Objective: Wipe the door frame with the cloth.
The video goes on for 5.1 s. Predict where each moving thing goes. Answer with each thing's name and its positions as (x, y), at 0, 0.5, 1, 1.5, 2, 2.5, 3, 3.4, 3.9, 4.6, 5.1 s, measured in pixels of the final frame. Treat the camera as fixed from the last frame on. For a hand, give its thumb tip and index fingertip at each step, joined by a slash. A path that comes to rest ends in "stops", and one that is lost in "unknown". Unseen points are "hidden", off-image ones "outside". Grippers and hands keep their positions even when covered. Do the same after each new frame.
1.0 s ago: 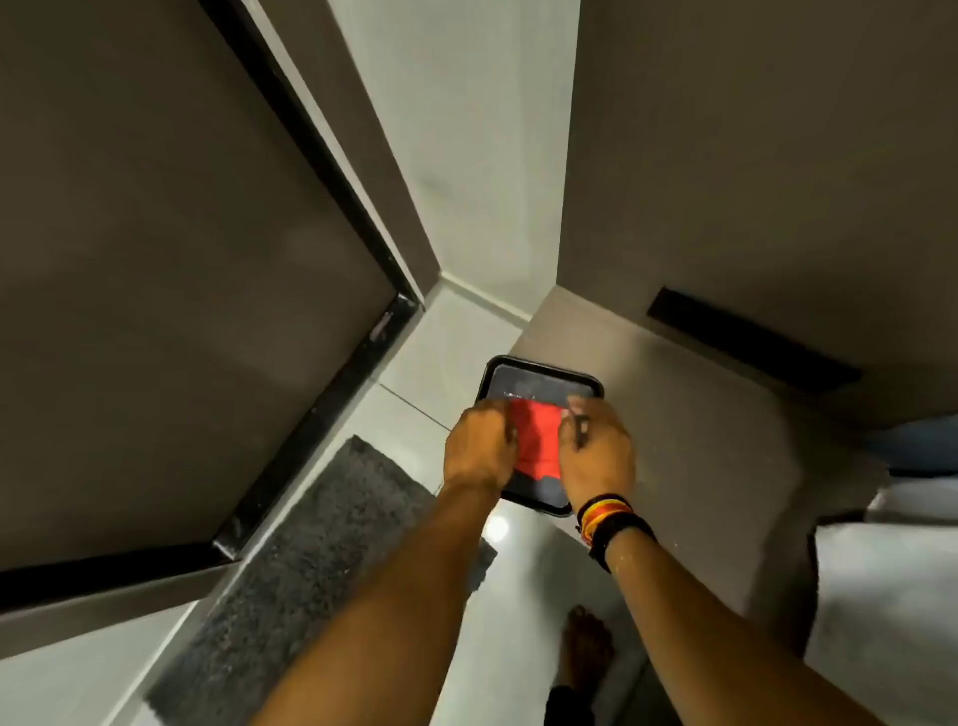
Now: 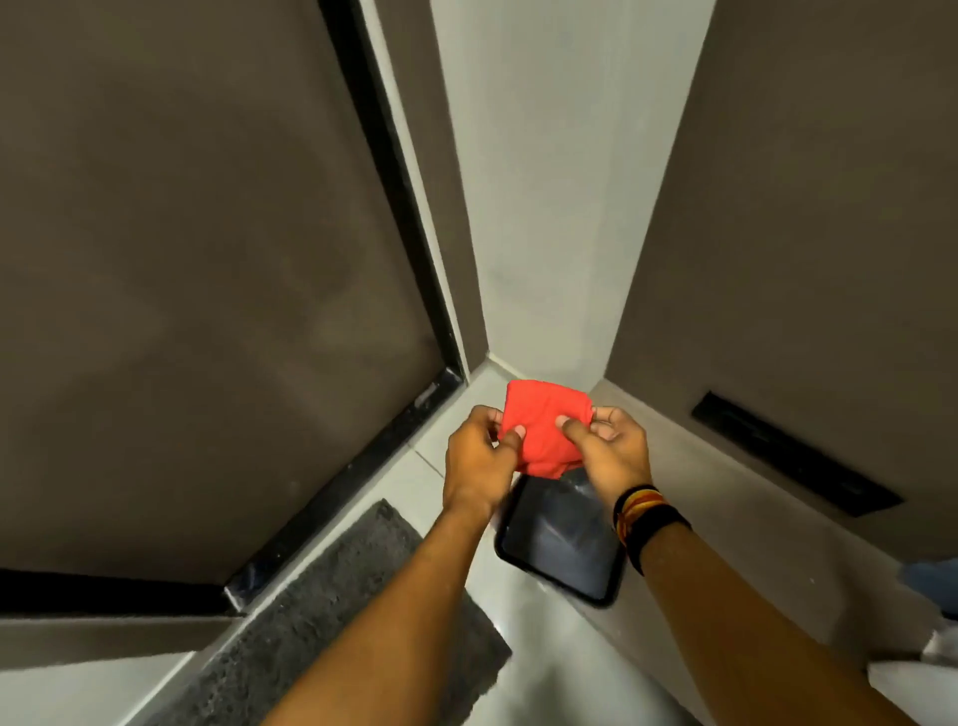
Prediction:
red cloth: (545, 425) outside hidden hidden hidden hidden hidden hidden hidden hidden hidden
left hand: (518, 428)/(508, 431) outside unknown
right hand: (561, 423)/(576, 419) outside unknown

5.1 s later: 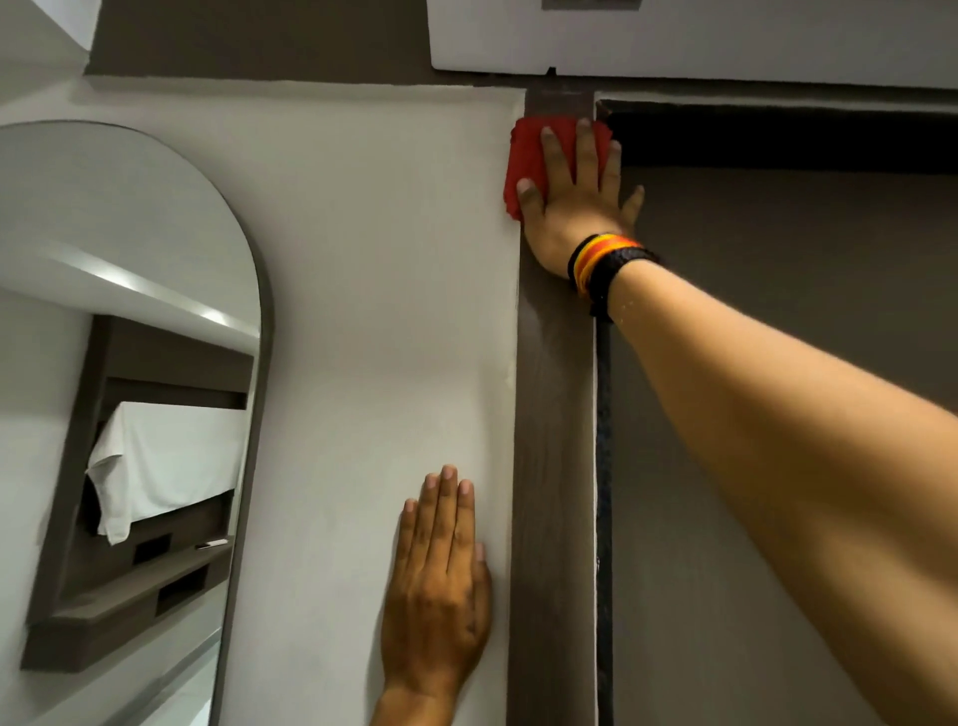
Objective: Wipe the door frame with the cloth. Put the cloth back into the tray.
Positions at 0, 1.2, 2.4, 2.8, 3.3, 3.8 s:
red cloth: (558, 166) (556, 534) outside outside hidden hidden
left hand: (474, 543)/(459, 488) (477, 540)/(458, 487) outside outside unknown
right hand: (526, 185)/(553, 134) (512, 576)/(545, 504) outside unknown

